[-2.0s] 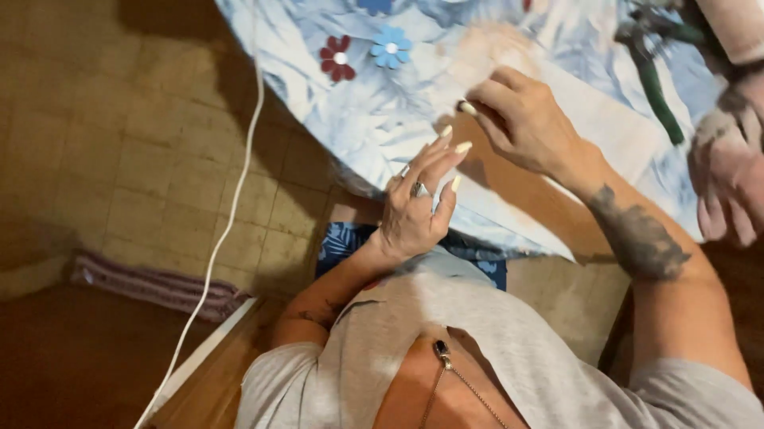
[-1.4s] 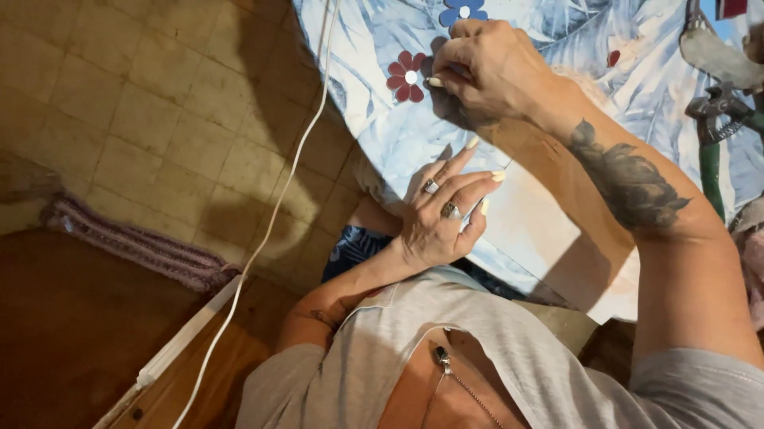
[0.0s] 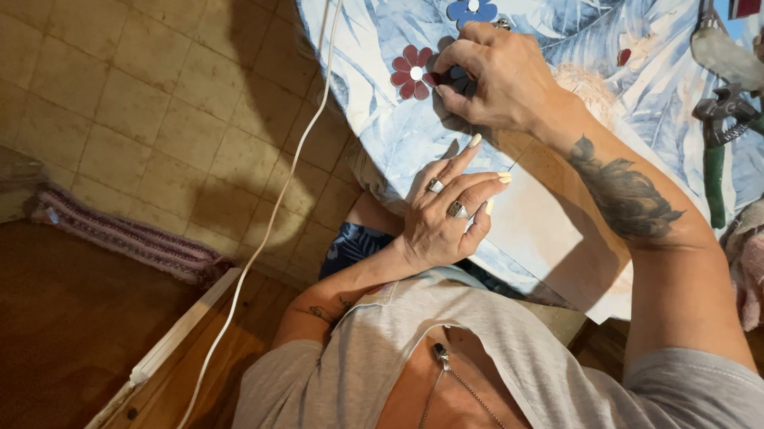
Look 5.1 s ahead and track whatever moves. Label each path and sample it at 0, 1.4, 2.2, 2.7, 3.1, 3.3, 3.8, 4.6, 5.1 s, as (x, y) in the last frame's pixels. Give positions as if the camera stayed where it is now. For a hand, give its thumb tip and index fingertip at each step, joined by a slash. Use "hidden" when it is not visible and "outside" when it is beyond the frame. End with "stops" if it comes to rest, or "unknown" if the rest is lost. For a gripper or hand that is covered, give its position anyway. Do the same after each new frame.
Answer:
small dark red petal piece: (624, 56) (624, 56) (593, 173) (575, 239) (569, 234) (568, 232) (570, 235) (540, 228) (533, 204)
left hand: (483, 198)/(504, 182) (616, 128)/(633, 116) (677, 162)/(683, 162) (616, 288)/(650, 268) (613, 277)/(633, 262) (605, 273)/(621, 257) (599, 274)/(613, 252) (557, 253)/(573, 240) (540, 217)/(552, 205)
right hand: (441, 87)/(442, 65) (667, 239)/(675, 229) (704, 290)/(681, 275) (619, 262)/(629, 252) (616, 257)/(617, 254) (629, 259)/(619, 254) (642, 263)/(620, 253) (607, 242)/(584, 224) (564, 204)/(553, 195)

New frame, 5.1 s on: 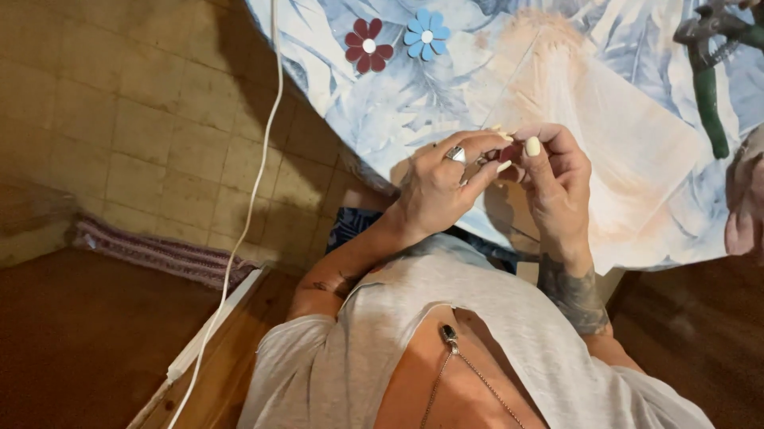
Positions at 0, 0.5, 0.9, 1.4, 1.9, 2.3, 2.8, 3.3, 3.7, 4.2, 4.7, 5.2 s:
small dark red petal piece: (510, 153) (553, 187) (578, 216) (581, 228) (575, 226) (592, 222) (613, 217) (627, 196) hidden hidden hidden hidden
left hand: (502, 157)/(508, 141) (539, 191)/(547, 179) (567, 217)/(584, 204) (566, 232)/(579, 220) (564, 231)/(575, 219) (554, 230)/(567, 213) (531, 234)/(557, 207) (537, 219)/(559, 190) (546, 228)/(566, 198) stops
right hand: (532, 143)/(522, 136) (567, 172)/(544, 179) (574, 206)/(565, 215) (582, 218)/(568, 235) (568, 219)/(563, 230) (597, 212)/(597, 211) (612, 208)/(599, 215) (629, 188)/(616, 199) (587, 181)/(593, 181) (606, 183)/(604, 187) unknown

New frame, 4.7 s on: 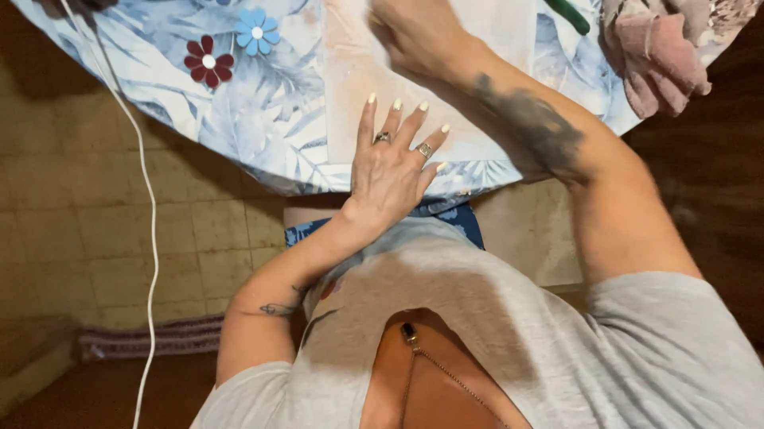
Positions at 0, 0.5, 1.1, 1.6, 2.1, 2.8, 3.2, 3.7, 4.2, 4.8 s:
small dark red petal piece: hidden hidden (489, 109) (481, 113) (467, 120) (463, 132) hidden hidden hidden hidden
left hand: (437, 167)/(445, 132) (436, 168)/(444, 133) (454, 151)/(456, 115) (460, 139)/(465, 106) (457, 134)/(457, 121) (454, 145)/(458, 124) (431, 162)/(440, 134) (449, 183)/(437, 132) (448, 188)/(439, 131) (446, 191)/(437, 129)

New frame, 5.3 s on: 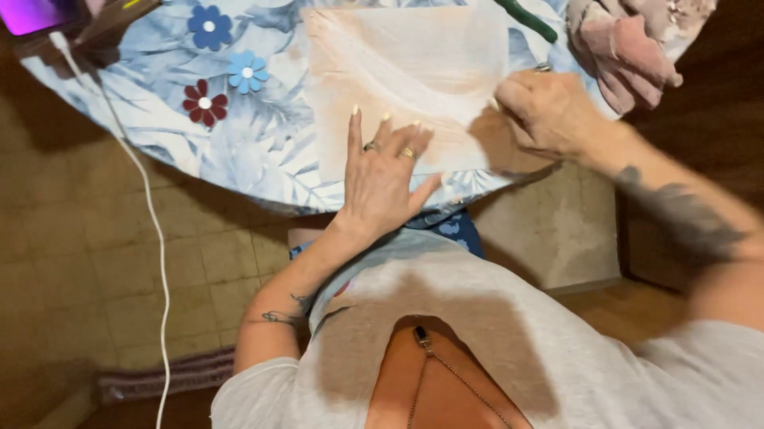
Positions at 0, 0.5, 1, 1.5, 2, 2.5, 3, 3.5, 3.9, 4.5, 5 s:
small dark red petal piece: hidden (451, 128) (442, 136) hidden hidden hidden hidden (448, 94) (437, 107) hidden hidden
left hand: (440, 175)/(429, 136) (436, 148)/(446, 112) (434, 149)/(437, 136) (424, 162)/(417, 124) (445, 183)/(416, 121) (439, 184)/(417, 120) (440, 183)/(415, 122) (425, 154)/(408, 111) (434, 147)/(420, 111) (410, 163)/(407, 132) (410, 164)/(404, 132)
right hand: (495, 109)/(511, 112) (452, 119)/(454, 143) (447, 125)/(452, 153) (414, 84)/(425, 84) (468, 74)/(481, 78) (416, 64)/(429, 67) (338, 64)/(355, 63) (450, 81)/(468, 95) (439, 98)/(455, 119) (397, 78)/(411, 79) (473, 72)/(482, 77)

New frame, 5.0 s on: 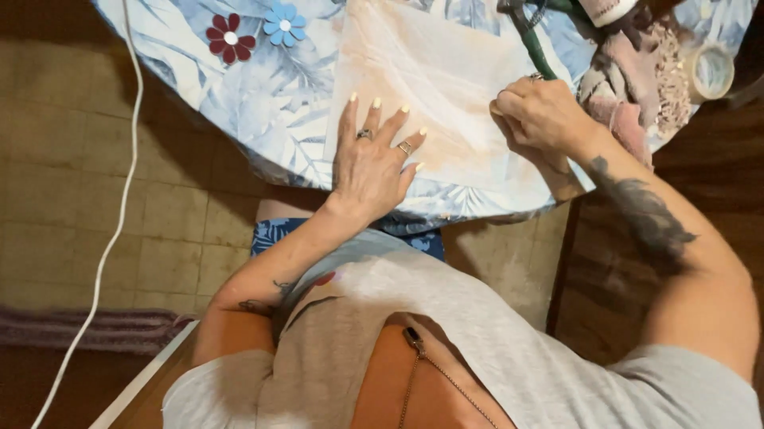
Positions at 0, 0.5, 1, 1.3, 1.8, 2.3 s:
left hand: (419, 165)/(423, 134) (417, 163)/(421, 133) (435, 142)/(445, 101) (432, 143)/(448, 106) (433, 147)/(444, 112) (434, 148)/(440, 120)
right hand: (498, 103)/(504, 110) (458, 86)/(464, 88) (454, 114)/(444, 140) (453, 109)/(440, 136) (461, 108)/(444, 132) (457, 120)/(440, 136)

